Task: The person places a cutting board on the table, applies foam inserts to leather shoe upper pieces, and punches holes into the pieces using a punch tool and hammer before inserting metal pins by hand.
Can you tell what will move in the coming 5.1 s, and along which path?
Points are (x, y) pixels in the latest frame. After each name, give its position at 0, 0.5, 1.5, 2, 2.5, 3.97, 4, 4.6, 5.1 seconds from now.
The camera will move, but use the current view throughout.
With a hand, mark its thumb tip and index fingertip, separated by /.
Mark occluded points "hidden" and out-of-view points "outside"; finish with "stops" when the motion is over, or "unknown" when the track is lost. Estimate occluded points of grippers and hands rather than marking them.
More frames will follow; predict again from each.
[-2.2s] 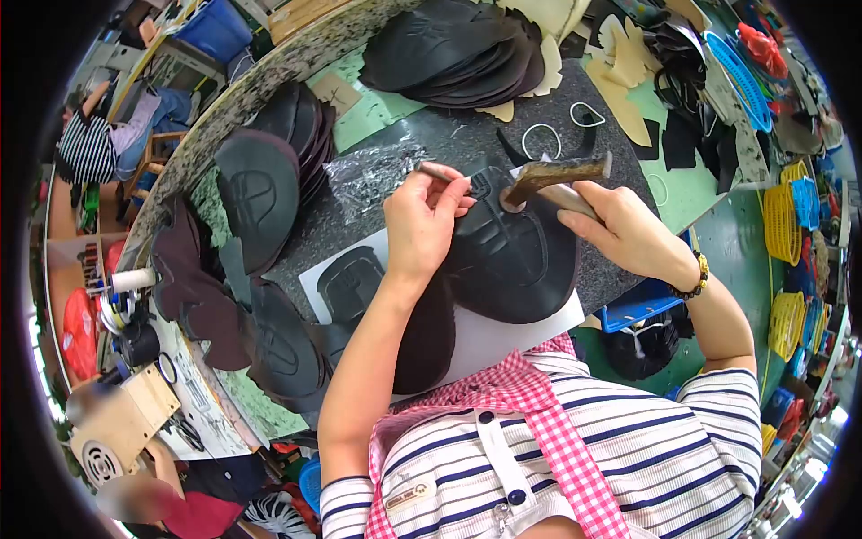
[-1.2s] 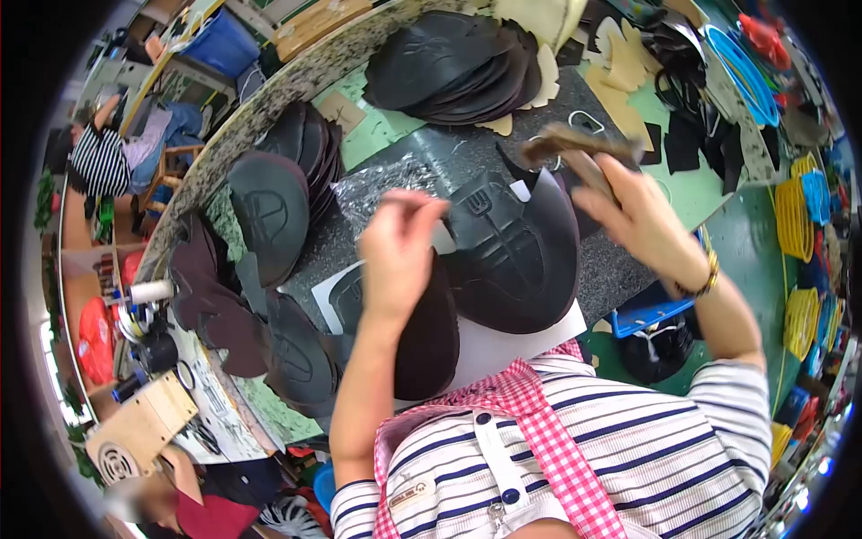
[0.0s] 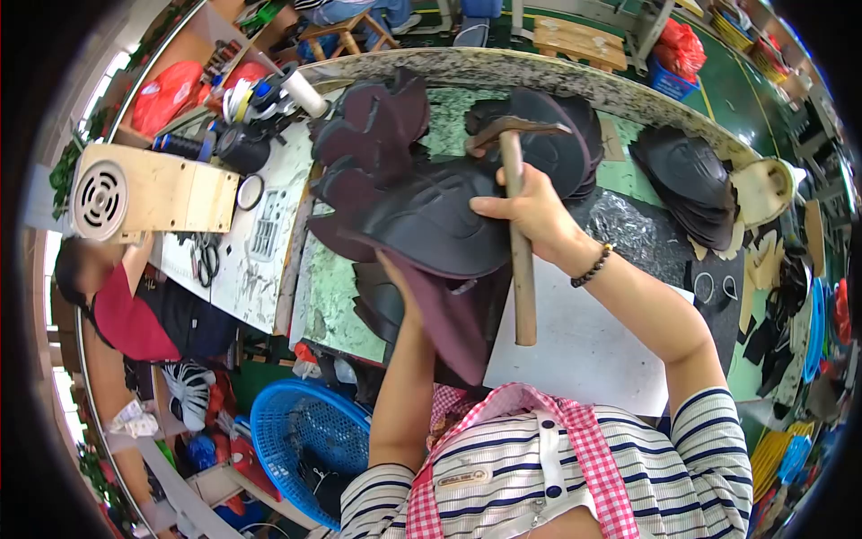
wooden-handled hammer: (517, 209) (508, 234) (729, 331) (619, 307) (703, 250) (700, 325) (701, 324) (761, 303) (708, 369)
metal punch tool: hidden hidden (533, 368) (533, 254) (544, 257) (644, 276) (645, 276) (654, 279) (505, 273)
black leather shoe upper: (438, 218) (423, 278) (415, 276) stops
black leather shoe upper: hidden hidden (557, 274) (566, 320) (566, 320) (566, 320) (566, 320) (566, 320) (556, 315)
black leather shoe upper: (545, 141) (545, 141) (545, 141) (545, 141) (545, 141) (545, 141) (545, 141) (545, 141) (647, 340)
left hand: (380, 230)/(390, 214) (322, 219)/(339, 214) (529, 349)/(540, 331) (552, 255)/(550, 255) (557, 266)/(554, 262) (656, 288)/(652, 287) (656, 289)/(651, 288) (664, 290)/(659, 288) (517, 275)/(508, 273)
right hand: (471, 205)/(500, 182) (476, 251)/(493, 230) (710, 348)/(716, 340) (614, 326)/(624, 318) (666, 289)/(661, 258) (700, 343)/(704, 335) (701, 342)/(705, 334) (749, 320)/(753, 322) (693, 360)/(706, 344)

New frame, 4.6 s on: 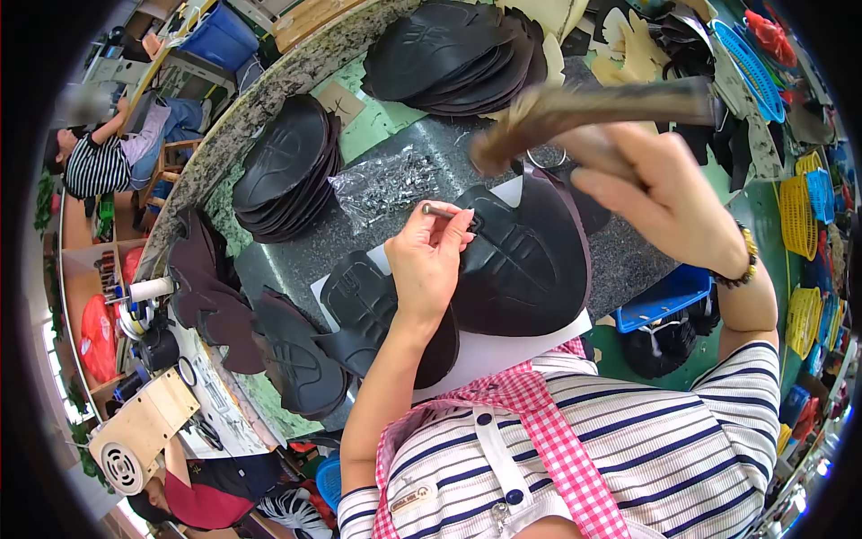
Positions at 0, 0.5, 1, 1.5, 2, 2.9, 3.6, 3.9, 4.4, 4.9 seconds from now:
wooden-handled hammer: (593, 135) (611, 249) (410, 241) (318, 156) (499, 314) (398, 301) (401, 292) (333, 314) (346, 237) (538, 229)
metal punch tool: (444, 213) (313, 328) (264, 398) hidden hidden (337, 359) (320, 312) (326, 309) (335, 304) (419, 218)
black leather shoe upper: (384, 321) (392, 316) (303, 353) hidden hidden hidden hidden hidden hidden hidden
black leather shoe upper: (523, 263) (512, 261) (387, 268) (295, 348) stops
black leather shoe upper: hidden hidden hidden hidden (335, 175) (384, 341) (399, 333) stops
black leather shoe upper: (283, 151) (283, 151) (283, 151) (281, 169) (453, 225) (511, 274) stops
left hand: (467, 213)/(461, 215) (322, 321)/(318, 323) (275, 390)/(271, 389) (217, 317)/(214, 317) (309, 209)/(286, 191) (332, 359)/(329, 363) (338, 306)/(336, 304) (342, 306)/(337, 300) (350, 300)/(345, 301) (446, 222)/(438, 222)
right hand: (582, 182)/(606, 169) (576, 254)/(589, 216) (366, 284)/(389, 198) (311, 170)/(294, 142) (544, 289)/(515, 273) (414, 329)/(425, 308) (416, 313)/(417, 288) (349, 332)/(327, 310) (358, 312)/(367, 280) (550, 260)/(556, 239)

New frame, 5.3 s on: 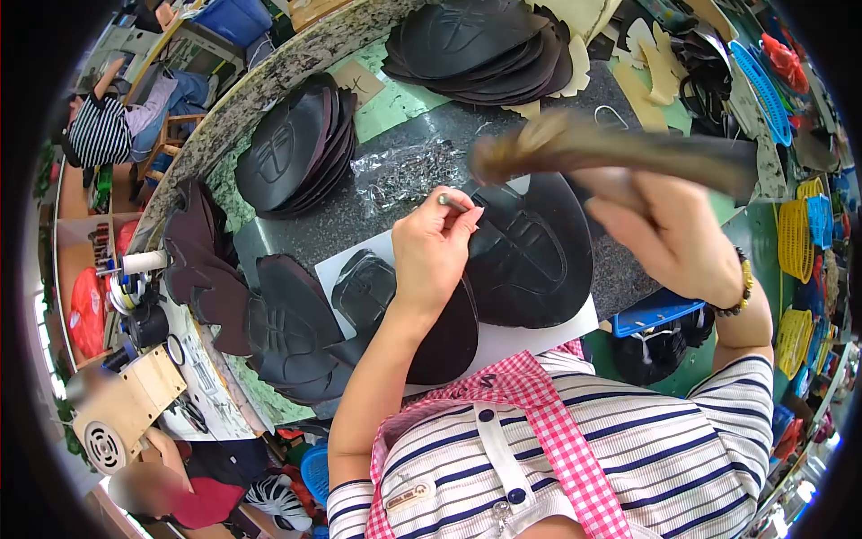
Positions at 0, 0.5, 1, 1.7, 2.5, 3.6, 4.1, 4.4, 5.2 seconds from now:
wooden-handled hammer: (609, 164) (661, 147) (646, 225) (633, 236) stops
metal punch tool: (453, 205) (462, 197) (449, 205) (463, 278) (537, 244) hidden hidden (509, 265) hidden
black leather shoe upper: (528, 253) (528, 253) (528, 253) (528, 253) (528, 253) (530, 192) (537, 225) stops
tan serrated insert piece: hidden hidden (688, 84) (603, 125) (555, 283) (632, 185) (517, 240) (559, 306) (523, 251)
white serrated insert piece: hidden hidden (671, 46) (595, 87) (546, 188) (627, 105) (609, 112) stops
left hand: (478, 212)/(471, 206) (484, 205)/(478, 203) (476, 205)/(473, 199) (473, 284)/(470, 241) (549, 272)/(523, 258) (510, 281)/(519, 255) (484, 246)/(486, 206) (482, 250)/(494, 206) (475, 249)/(487, 210)
right hand: (587, 221)/(584, 184) (612, 221)/(606, 179) (626, 220)/(639, 205) (629, 129)/(630, 117) (551, 210)/(541, 174) (664, 196)/(650, 191) (514, 238)/(550, 228) (558, 308)/(578, 300) (527, 255)/(550, 254)

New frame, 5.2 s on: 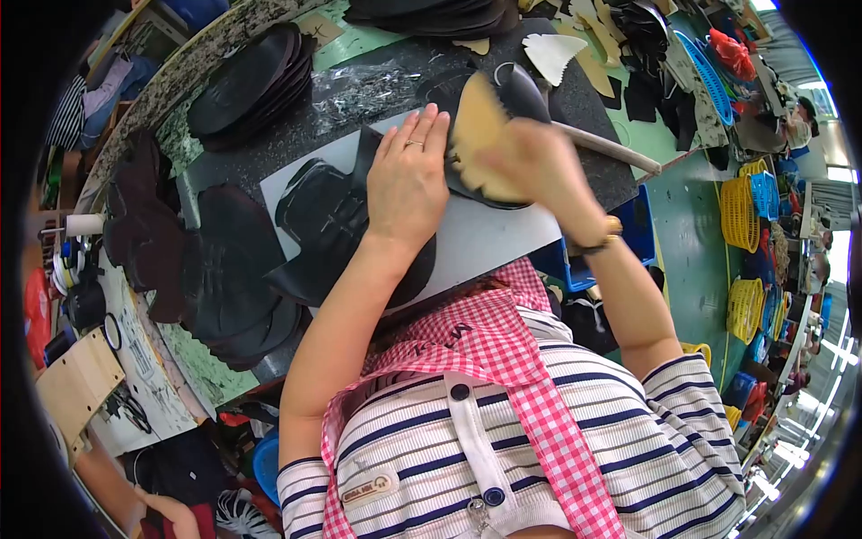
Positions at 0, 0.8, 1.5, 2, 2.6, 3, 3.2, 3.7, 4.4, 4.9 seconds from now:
metal punch tool: hidden hidden hidden hidden hidden hidden hidden hidden (321, 258) (167, 333)
black leather shoe upper: (343, 232) (343, 232) (343, 232) (343, 232) (343, 232) (343, 232) (343, 232) (343, 232) (343, 232) (198, 276)
black leather shoe upper: (498, 128) (498, 128) (498, 128) (498, 128) (498, 128) (498, 128) (498, 128) (498, 128) (498, 128) (237, 258)
tan serrated insert piece: (482, 137) (521, 153) (303, 87) (330, 112) (334, 160) (313, 106) (310, 153) (332, 147) (353, 33) (353, 33)
left hand: (430, 155)/(442, 114) (429, 157)/(443, 117) (355, 257)/(350, 206) (358, 262)/(349, 210) (355, 261)/(349, 209) (355, 260)/(349, 209) (354, 258)/(348, 206) (352, 264)/(349, 208) (309, 251)/(284, 217) (161, 323)/(144, 302)
right hand: (483, 157)/(506, 160) (534, 179)/(543, 161) (284, 118)/(281, 107) (316, 116)/(322, 106) (314, 174)/(312, 157) (286, 128)/(297, 119) (296, 168)/(303, 153) (322, 156)/(338, 141) (405, 34)/(412, 4) (198, 210)/(167, 151)

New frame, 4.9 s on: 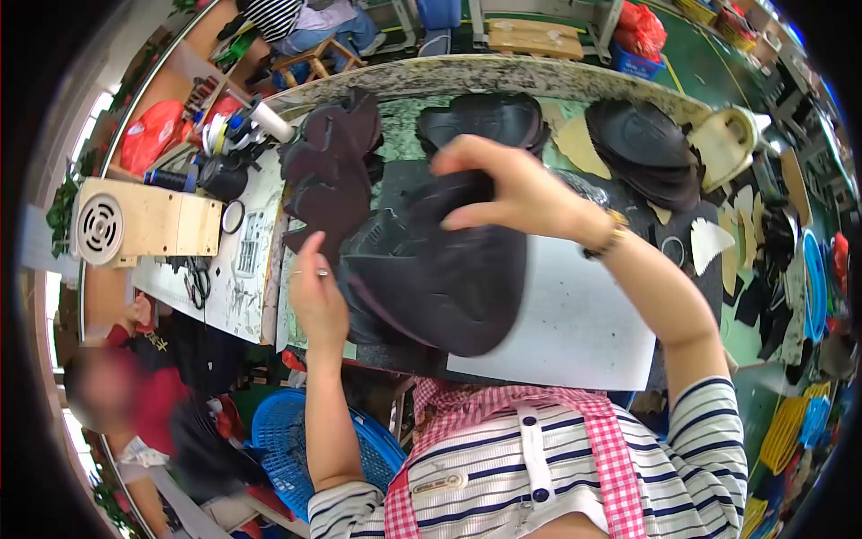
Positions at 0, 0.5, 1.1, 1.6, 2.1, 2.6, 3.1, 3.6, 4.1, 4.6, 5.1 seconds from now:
wooden-handled hammer: (681, 318) (681, 318) (681, 313) (594, 300) (611, 220) (610, 227) (667, 269) (729, 219) (693, 258) (752, 221) (683, 238)
metal punch tool: (322, 274) (383, 324) (470, 386) (470, 269) (484, 271) (486, 265) (578, 230) (591, 231) (596, 229) (607, 232) (611, 235)
black leather shoe upper: (444, 276) (398, 269) stops
black leather shoe upper: hidden (476, 127) (513, 304) (524, 330) stops
black leather shoe upper: (482, 121) (590, 136) (618, 303) stops
left hand: (321, 263)/(318, 236) (487, 164)/(475, 133) (486, 368)/(489, 358) (494, 274)/(491, 268) (502, 277)/(499, 276) (506, 275)/(503, 271) (595, 239)/(593, 236) (605, 241)/(601, 242) (609, 240)/(606, 239) (615, 245)/(613, 244) (620, 244)/(615, 245)
right hand: (455, 231)/(450, 166) (612, 209)/(603, 175) (681, 317)/(690, 302) (588, 321)/(584, 305) (582, 269)/(573, 237) (605, 253)/(606, 229) (662, 286)/(671, 280) (713, 240)/(712, 218) (688, 271)/(685, 250) (734, 243)/(739, 217) (675, 263)/(684, 252)

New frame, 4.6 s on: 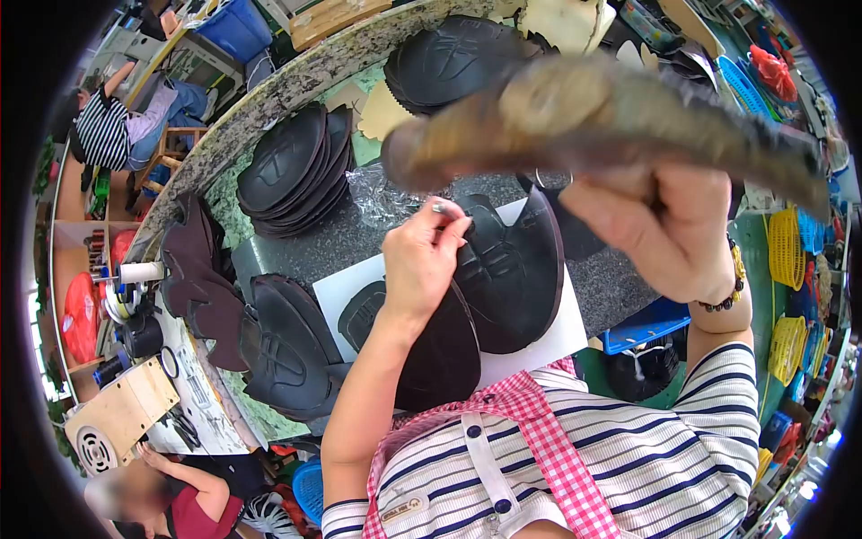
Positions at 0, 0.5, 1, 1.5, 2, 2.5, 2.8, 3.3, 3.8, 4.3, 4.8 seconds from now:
wooden-handled hammer: (613, 135) (533, 178) (459, 250) (274, 172) (565, 342) (439, 299) (436, 297) (384, 257) (424, 193) (575, 189) (574, 194)
metal punch tool: (444, 210) (449, 214) (343, 354) (208, 317) (296, 223) (317, 328) (319, 319) (325, 314) (324, 314) (453, 216) (480, 218)
black leather shoe upper: (428, 348) (428, 348) (417, 362) hidden hidden hidden hidden hidden hidden hidden hidden
black leather shoe upper: (512, 276) (512, 276) (450, 298) (279, 350) stops
black leather shoe upper: hidden hidden hidden hidden (273, 180) (398, 342) stops
black leather shoe upper: (283, 156) (283, 156) (283, 156) (284, 159) (504, 267) (521, 283) stops
left hand: (462, 219)/(458, 219) (464, 218)/(461, 221) (376, 361)/(366, 361) (223, 315)/(216, 314) (281, 224)/(280, 222) (329, 322)/(329, 321) (336, 312)/(332, 314) (343, 307)/(340, 310) (339, 303)/(335, 309) (479, 226)/(471, 230) (494, 230)/(486, 230)
right hand: (580, 204)/(574, 149) (532, 221)/(544, 195) (414, 280)/(426, 236) (288, 200)/(278, 167) (561, 359)/(551, 331) (448, 320)/(443, 300) (444, 317)/(450, 295) (393, 290)/(404, 263) (436, 230)/(436, 207) (567, 221)/(579, 206) (569, 231)/(576, 212)

